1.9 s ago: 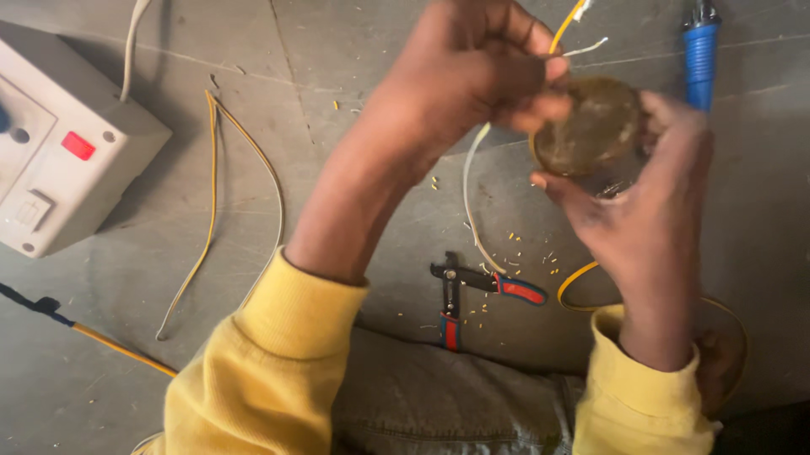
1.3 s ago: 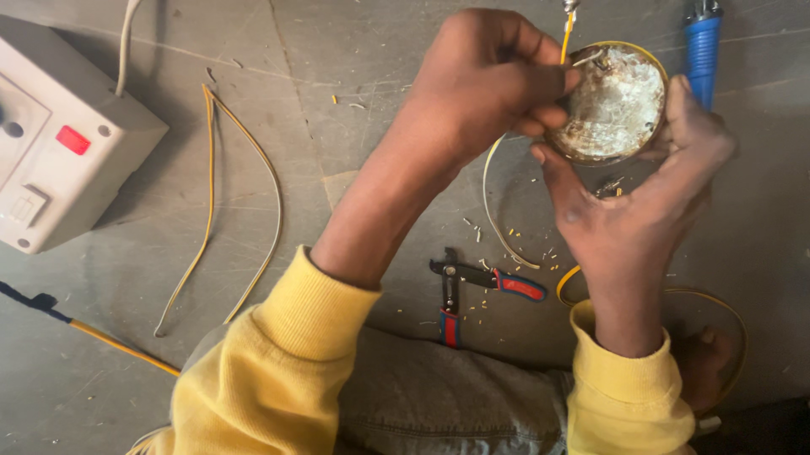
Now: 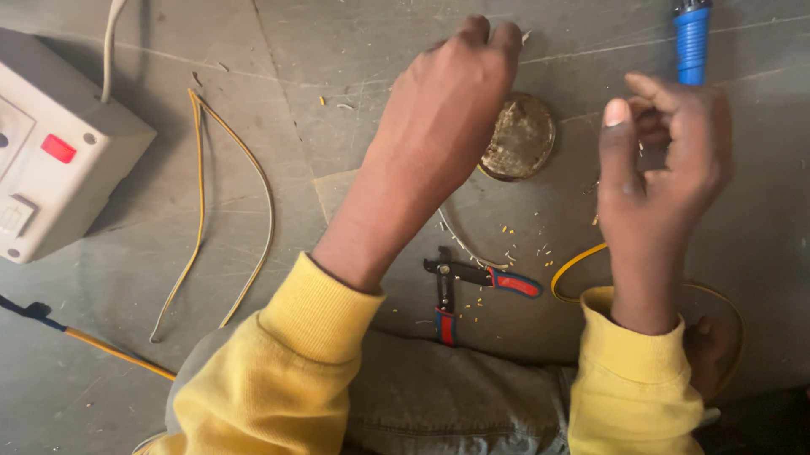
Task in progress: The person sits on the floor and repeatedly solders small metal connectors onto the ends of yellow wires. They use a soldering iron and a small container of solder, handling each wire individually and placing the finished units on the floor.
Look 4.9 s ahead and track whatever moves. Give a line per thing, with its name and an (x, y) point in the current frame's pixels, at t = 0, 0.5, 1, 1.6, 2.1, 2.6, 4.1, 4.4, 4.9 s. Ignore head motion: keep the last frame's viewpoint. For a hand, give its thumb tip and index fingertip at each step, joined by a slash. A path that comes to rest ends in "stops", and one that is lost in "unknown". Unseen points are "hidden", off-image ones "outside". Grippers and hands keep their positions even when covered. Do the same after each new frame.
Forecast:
blue soldering iron: (691, 51) (691, 51) (704, 63) (786, 75) outside outside outside (712, 126) (705, 132)
yellow wire with metal connector: (447, 222) (457, 201) stops
left hand: (476, 79)/(498, 43) (494, 74)/(486, 64) (490, 61)/(492, 44) (491, 63)/(488, 42) (486, 59)/(484, 45) (491, 60)/(487, 47) (495, 59)/(493, 45) (492, 62)/(492, 41) (492, 67)/(492, 42)
right hand: (622, 121)/(630, 95) (649, 120)/(649, 108) (686, 136)/(711, 107) (803, 110)/(783, 97) outside outside outside (809, 152)/(759, 142) (797, 148)/(752, 139)

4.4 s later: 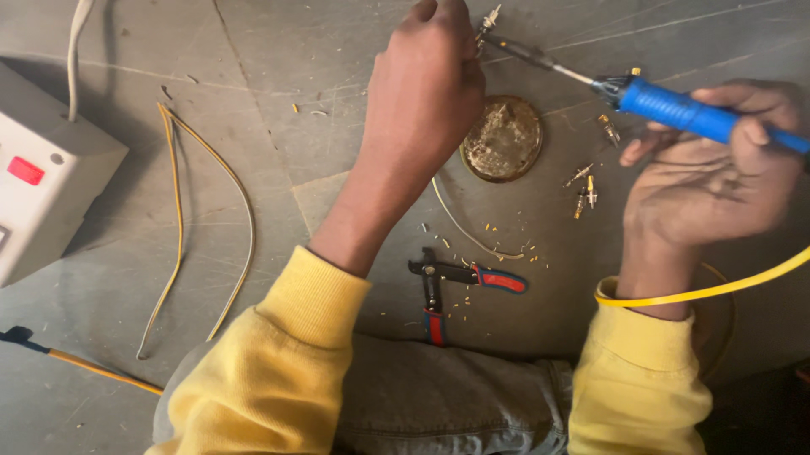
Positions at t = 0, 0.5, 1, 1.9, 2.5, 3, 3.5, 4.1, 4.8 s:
blue soldering iron: (671, 109) (666, 114) (665, 116) (658, 120) (658, 115) (655, 119) (688, 66) (540, 67) (553, 60)
right hand: (768, 128)/(721, 122) (755, 125)/(714, 119) (749, 134)/(716, 122) (744, 138)/(714, 125) (744, 137)/(711, 119) (733, 145)/(708, 127) (700, 109)/(713, 78) (688, 105)/(735, 47) (558, 86)/(574, 100)

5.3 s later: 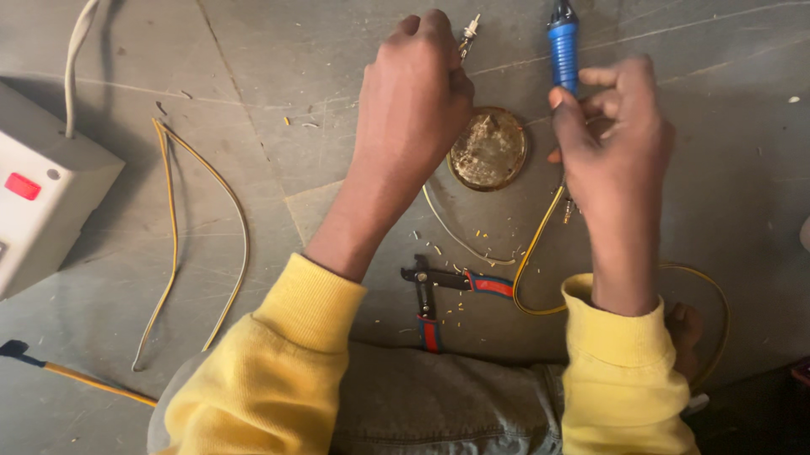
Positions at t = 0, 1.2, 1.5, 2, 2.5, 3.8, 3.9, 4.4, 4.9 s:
blue soldering iron: (564, 66) (596, 57) (557, 63) (576, 52) (578, 60) (595, 45) (595, 45) (615, 35) (585, 64)
left hand: (446, 68)/(441, 51) (448, 69)/(442, 52) (448, 68)/(441, 50) (447, 68)/(442, 51) (448, 72)/(442, 53) (448, 71)/(443, 51) (448, 70)/(443, 53) (447, 71)/(443, 54) (447, 38)/(434, 19)
right hand: (558, 92)/(587, 79) (584, 85)/(611, 75) (549, 88)/(573, 87) (596, 64)/(582, 76) (606, 67)/(576, 101) (592, 81)/(613, 82) (591, 81)/(613, 82) (622, 60)/(629, 72) (603, 89)/(606, 90)

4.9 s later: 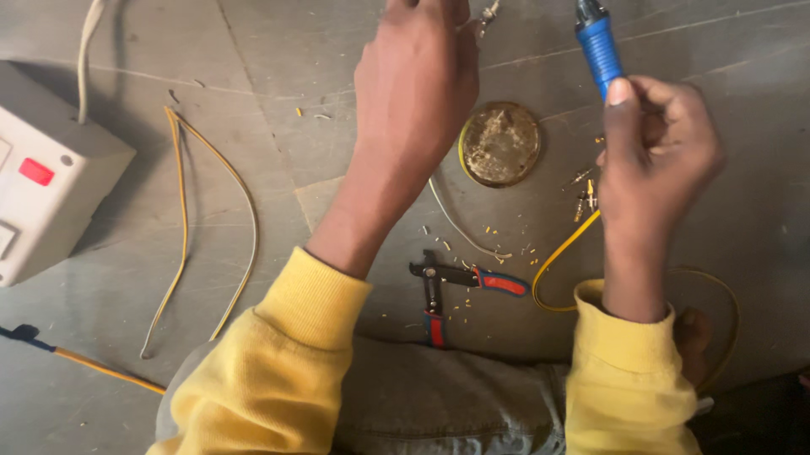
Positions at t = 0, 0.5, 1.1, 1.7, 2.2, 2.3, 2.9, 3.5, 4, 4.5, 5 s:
blue soldering iron: (602, 61) (573, 84) (570, 84) (566, 87) (575, 87) (574, 86) (570, 89) (592, 76) (607, 63) (603, 78) (603, 78)
yellow wire with metal connector: (435, 192) (410, 142) (410, 142) (410, 142) (410, 142) (410, 142) (410, 142) (410, 142) (427, 205) (432, 186) (476, 157)
left hand: (463, 32)/(450, 11) outside/(430, 2) outside/(415, 10) (401, 1)/(418, 23) (401, 1)/(412, 24) (403, 1)/(414, 22) (409, 5)/(414, 29) (398, 3)/(406, 25) (457, 64)/(436, 25) (528, 97)/(512, 79) (561, 86)/(540, 74)
right hand: (620, 87)/(623, 88) (590, 113)/(604, 104) (585, 125)/(603, 108) (583, 129)/(599, 109) (594, 129)/(609, 107) (592, 129)/(607, 107) (585, 126)/(602, 112) (614, 117)/(625, 108) (613, 97)/(625, 95) (595, 103)/(601, 96) (525, 134)/(528, 118)

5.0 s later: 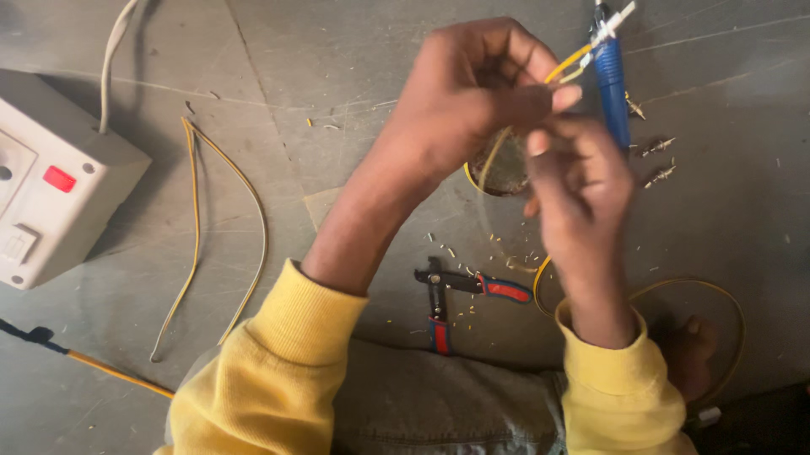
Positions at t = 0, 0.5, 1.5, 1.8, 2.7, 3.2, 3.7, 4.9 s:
round solder paste tin: (499, 167) (499, 167) (499, 167) (499, 167) (519, 158) (430, 60) stops
yellow wire with metal connector: (487, 162) (522, 11) hidden hidden hidden hidden hidden hidden
small metal connector: hidden hidden hidden hidden (666, 104) (579, 147) (562, 165) (474, 152)
left hand: (572, 93)/(551, 81) (537, 41)/(522, 42) outside outside/(258, 6) (512, 193)/(531, 96) (553, 158)/(566, 124) (538, 165)/(557, 154) (124, 121)/(119, 111)
right hand: (536, 140)/(539, 125) (475, 140)/(476, 146) outside (528, 300)/(522, 289) (670, 121)/(689, 113) (583, 158)/(600, 149) (574, 171)/(590, 172) (489, 159)/(508, 121)

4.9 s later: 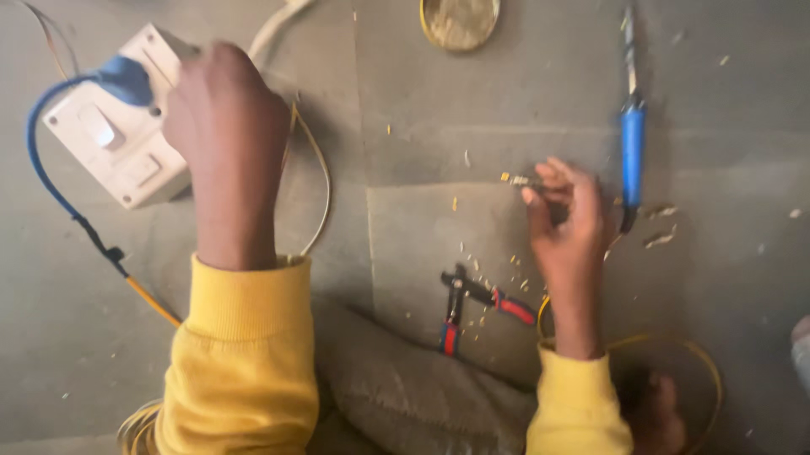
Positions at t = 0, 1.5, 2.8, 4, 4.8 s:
blue soldering iron: (632, 145) (789, 182) outside (655, 227) (615, 226)
short yellow wire: hidden (364, 187) (380, 177) (405, 153) (406, 152)
left hand: (247, 90)/(244, 82) (474, 110)/(477, 106) (487, 141)/(494, 137) (498, 136)/(502, 130) (499, 145)/(502, 128)
right hand: (531, 187)/(554, 158) outside outside (716, 225)/(682, 219) (642, 210)/(651, 212)

